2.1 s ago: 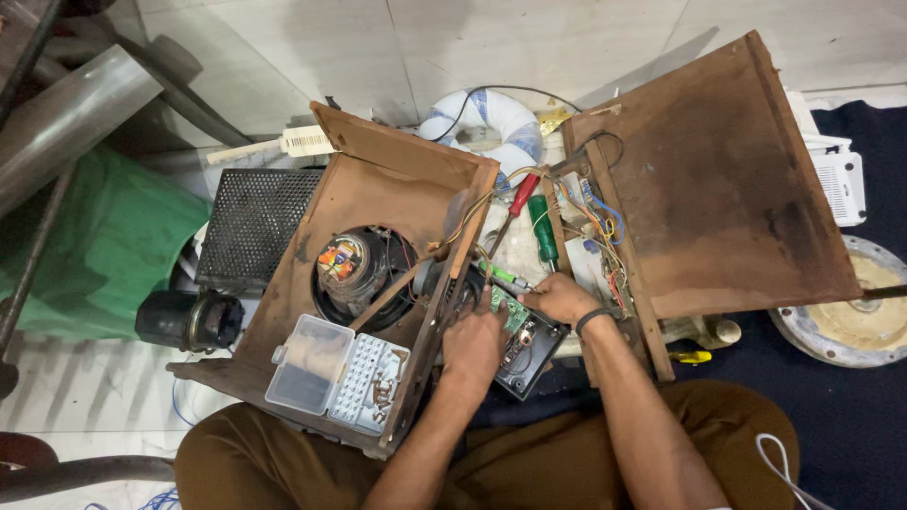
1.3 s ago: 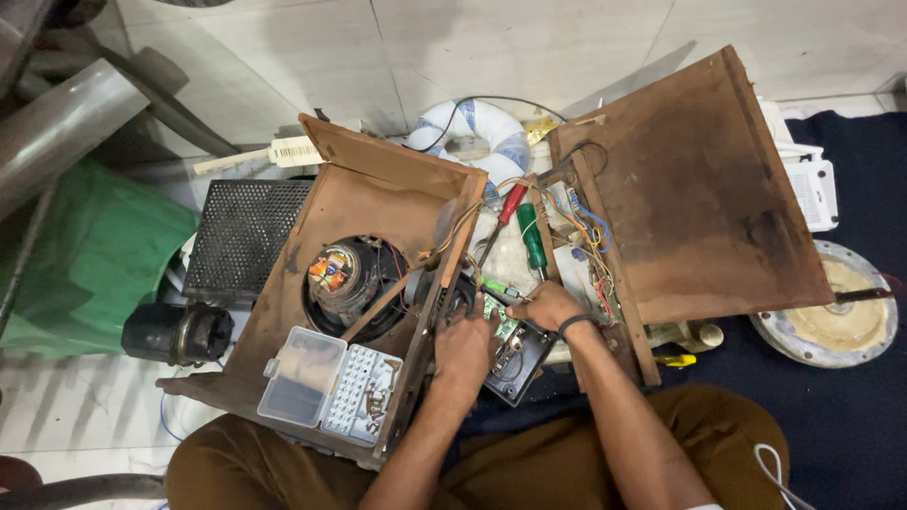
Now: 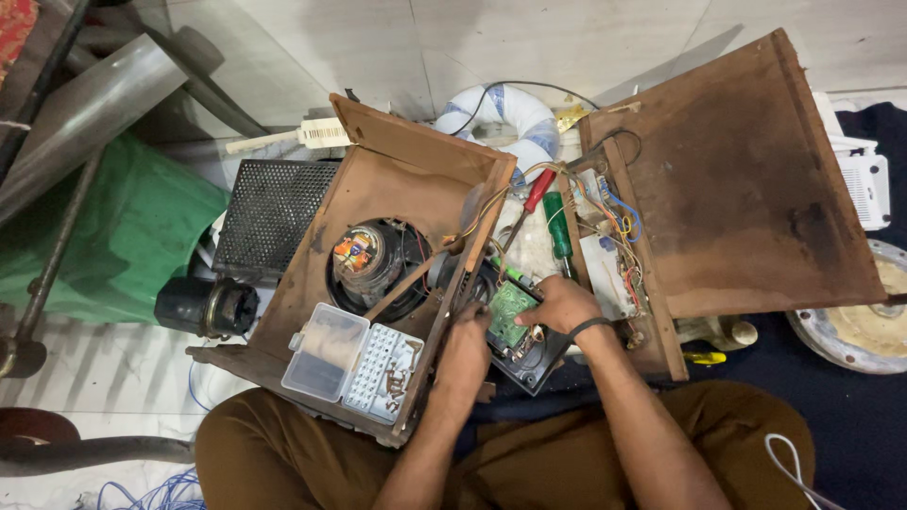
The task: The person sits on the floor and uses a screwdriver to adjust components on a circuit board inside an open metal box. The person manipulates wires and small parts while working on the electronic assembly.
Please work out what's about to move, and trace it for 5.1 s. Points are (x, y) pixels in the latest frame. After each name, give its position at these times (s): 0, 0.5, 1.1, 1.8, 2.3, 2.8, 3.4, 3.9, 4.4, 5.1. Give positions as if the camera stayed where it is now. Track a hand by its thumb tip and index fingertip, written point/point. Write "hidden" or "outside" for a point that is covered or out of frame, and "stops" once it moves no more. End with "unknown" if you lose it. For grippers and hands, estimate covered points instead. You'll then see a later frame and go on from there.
small light-green screwdriver: (519, 276) (517, 279) (520, 279) (519, 268) (522, 278) (518, 243) (548, 277) (531, 281) (528, 269) (529, 261)
black control panel housing: (531, 351) (531, 356) (533, 351) (539, 353) (537, 353) (536, 353) (536, 353) (537, 351) (538, 348) (543, 332)
left hand: (472, 336)/(489, 313) (484, 325)/(488, 325) (485, 340)/(493, 322) (504, 302)/(485, 274) (489, 295)/(495, 267) (530, 324)/(483, 286) (492, 311)/(503, 270) (485, 290)/(486, 235) (469, 272)/(457, 226) (476, 295)/(465, 251)
right hand: (520, 323)/(541, 309) (521, 326)/(539, 308) (521, 322)/(535, 306) (527, 310)/(532, 301) (530, 295)/(540, 310) (526, 268)/(524, 268) (577, 312)/(573, 307) (558, 305)/(557, 312) (561, 293)/(559, 298) (564, 284)/(557, 283)

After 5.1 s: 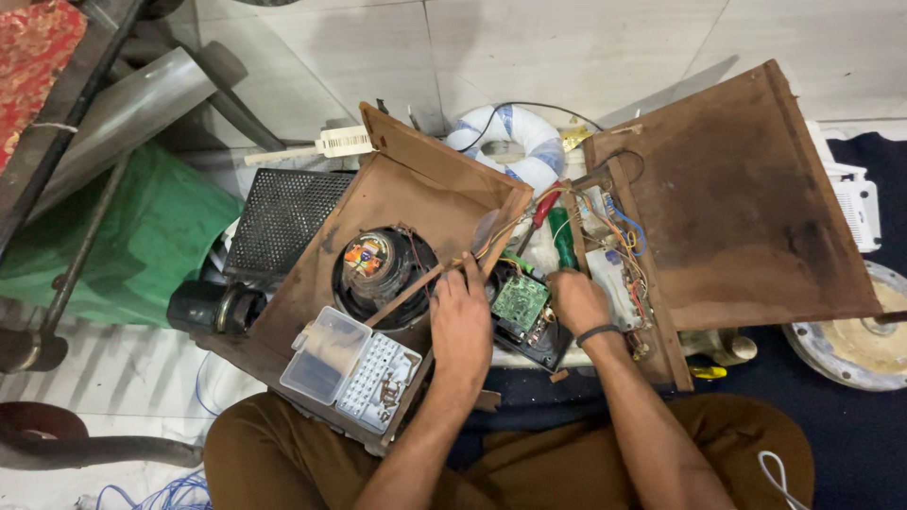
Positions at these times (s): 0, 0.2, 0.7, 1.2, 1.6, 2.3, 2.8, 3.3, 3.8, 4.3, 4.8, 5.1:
left hand: (473, 296)/(464, 254) (475, 302)/(464, 256) (524, 325)/(510, 293) (535, 323)/(513, 287) (531, 321)/(512, 287) (533, 298)/(517, 270) (505, 283)/(507, 275) (513, 293)/(507, 269) (515, 292)/(506, 279) (531, 334)/(502, 285) (534, 336)/(504, 284) (538, 335)/(504, 285)
right hand: (561, 291)/(554, 289) (558, 288)/(555, 291) (560, 278)/(553, 273) (537, 284)/(547, 283) (536, 287)/(548, 290) (538, 286)/(539, 278) (534, 291)/(544, 288) (535, 293)/(540, 286) (536, 292)/(536, 290) (535, 290)/(537, 285) (539, 295)/(547, 289) (539, 294)/(542, 294)

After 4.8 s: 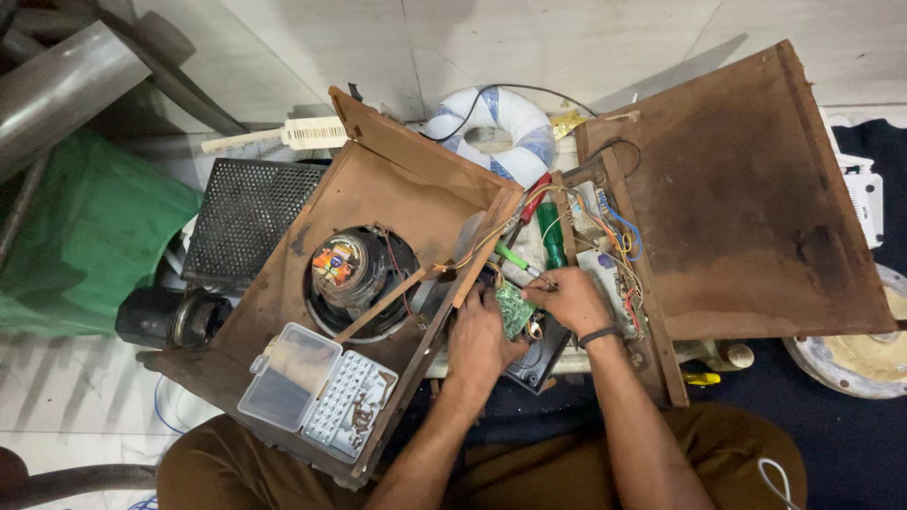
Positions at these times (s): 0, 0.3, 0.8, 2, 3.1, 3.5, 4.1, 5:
green circuit board: (513, 309) (513, 308) (511, 307) (516, 325) (517, 323) (518, 323) (510, 330) (508, 334)
left hand: (521, 344)/(488, 288) (525, 342)/(488, 288) (525, 340)/(488, 282) (491, 291)/(503, 298) (511, 322)/(512, 281) (507, 321)/(512, 280) (482, 286)/(492, 279) (471, 288)/(485, 282)
right hand: (526, 297)/(534, 290) (525, 296)/(529, 294) (526, 294)/(527, 293) (531, 292)/(526, 294) (530, 287)/(524, 294) (529, 287)/(530, 301) (523, 301)/(523, 313) (522, 312)/(520, 317)

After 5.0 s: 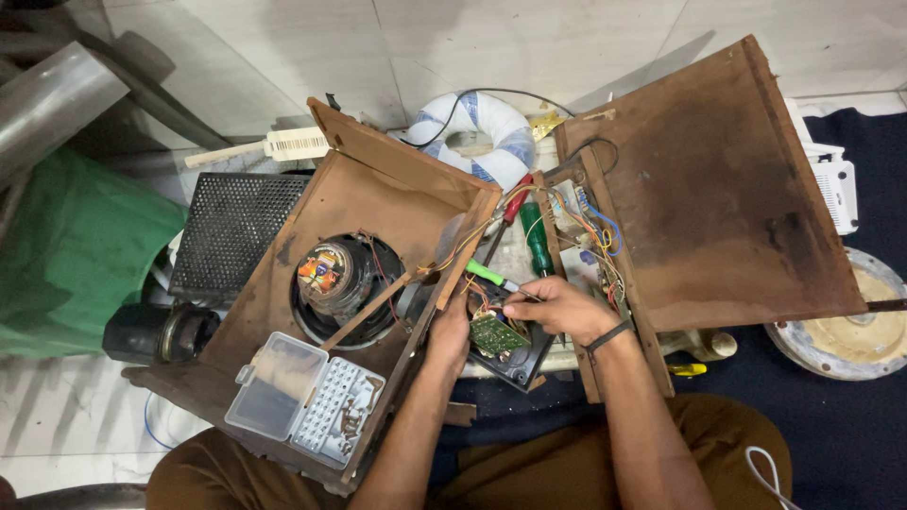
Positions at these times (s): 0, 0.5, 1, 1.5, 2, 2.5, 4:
green circuit board: (496, 334) (498, 328) (497, 318) (498, 319) (498, 318) (494, 315) (496, 309)
small light-green screwdriver: (496, 278) (494, 274) (496, 267) (498, 263) (504, 259) (497, 258) (508, 263)
left hand: (459, 290)/(473, 284) (461, 287)/(478, 279) (502, 313)/(494, 288) (504, 313)/(496, 290) (502, 312)/(491, 284) (494, 302)/(489, 281) (487, 302)/(471, 275)
right hand: (508, 312)/(507, 317) (511, 304)/(502, 307) (510, 288)/(508, 301) (510, 284)/(510, 294) (508, 288)/(509, 295) (505, 284)/(498, 299) (516, 304)/(524, 294)

